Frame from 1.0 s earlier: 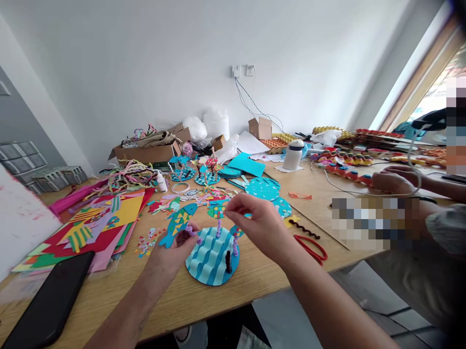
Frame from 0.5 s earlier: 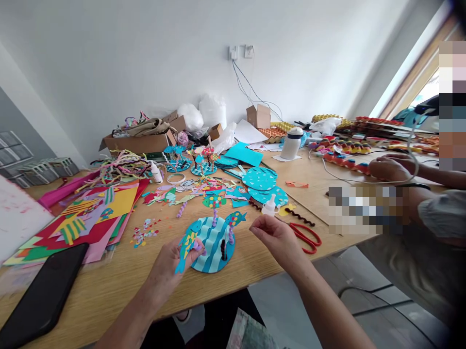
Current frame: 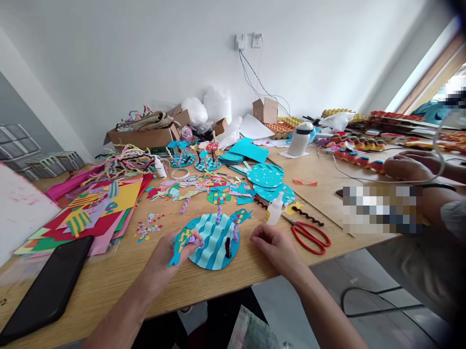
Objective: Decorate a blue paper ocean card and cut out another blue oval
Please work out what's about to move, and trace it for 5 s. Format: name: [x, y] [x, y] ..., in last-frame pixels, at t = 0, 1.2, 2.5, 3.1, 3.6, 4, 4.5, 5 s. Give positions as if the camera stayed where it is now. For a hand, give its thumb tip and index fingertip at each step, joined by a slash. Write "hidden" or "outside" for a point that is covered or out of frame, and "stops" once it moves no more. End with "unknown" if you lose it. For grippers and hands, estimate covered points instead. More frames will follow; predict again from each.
blue paper fish with yellow spots on a purple pipe-cleaner stem: [184, 240] [197, 238] stops
green spotted paper fish on a purple pipe-cleaner stem: [219, 198] [219, 198] [219, 198] [216, 202] [216, 202] [217, 202] [217, 201] [214, 212]
right hand: [254, 238]/[254, 242] [253, 240]/[255, 245] [231, 218]/[225, 212] [218, 221]/[217, 219] [220, 222]/[219, 222] unknown

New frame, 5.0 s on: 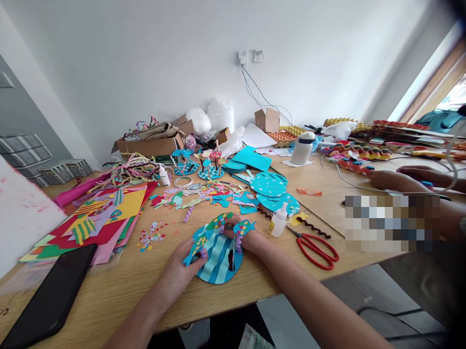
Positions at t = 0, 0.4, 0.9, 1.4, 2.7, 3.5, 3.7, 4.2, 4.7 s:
green spotted paper fish on a purple pipe-cleaner stem: [218, 222] [216, 216] [218, 211] stops
left hand: [205, 256]/[206, 255] [206, 255]/[206, 253] [206, 256]/[206, 252] [204, 256]/[205, 251] [205, 258]/[204, 263] [206, 258]/[203, 264] [206, 259]/[202, 265] [202, 260]/[204, 262] [197, 230]/[205, 233]
right hand: [219, 224]/[218, 223] [222, 231]/[222, 231] stops

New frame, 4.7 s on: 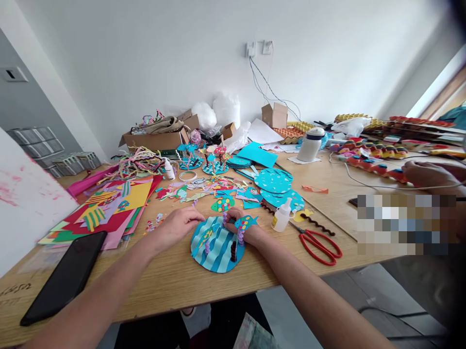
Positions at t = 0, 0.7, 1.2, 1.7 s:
left hand: [201, 221]/[208, 225] [223, 231]/[224, 232] [221, 230]/[228, 231] [222, 231]/[227, 230]

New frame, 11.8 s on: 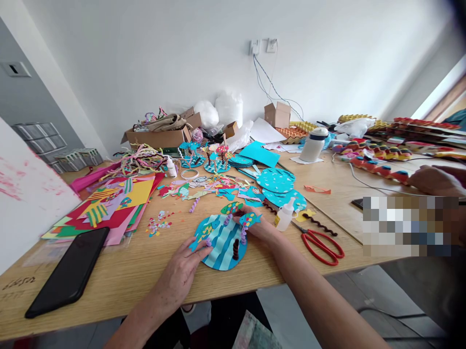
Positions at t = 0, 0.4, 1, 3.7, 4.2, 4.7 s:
left hand: [194, 259]/[214, 250] [195, 260]/[214, 250] [198, 259]/[215, 249] [200, 261]/[215, 251] [203, 261]/[214, 249] [203, 258]/[216, 249]
right hand: [235, 221]/[231, 217] [236, 221]/[229, 215] [234, 218]/[231, 215] [225, 222]/[229, 223] [225, 222]/[228, 223] unknown

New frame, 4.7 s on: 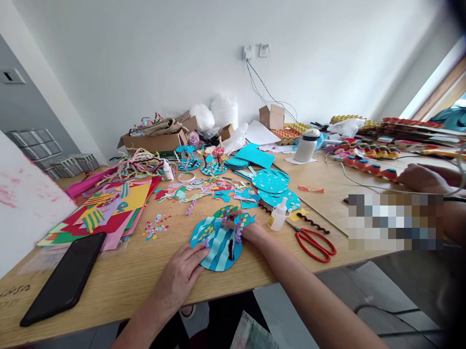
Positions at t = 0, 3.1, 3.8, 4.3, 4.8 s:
blue paper fish with yellow spots on a purple pipe-cleaner stem: [205, 234] [190, 209] [191, 210] stops
left hand: [200, 260]/[212, 250] [192, 234]/[202, 229] stops

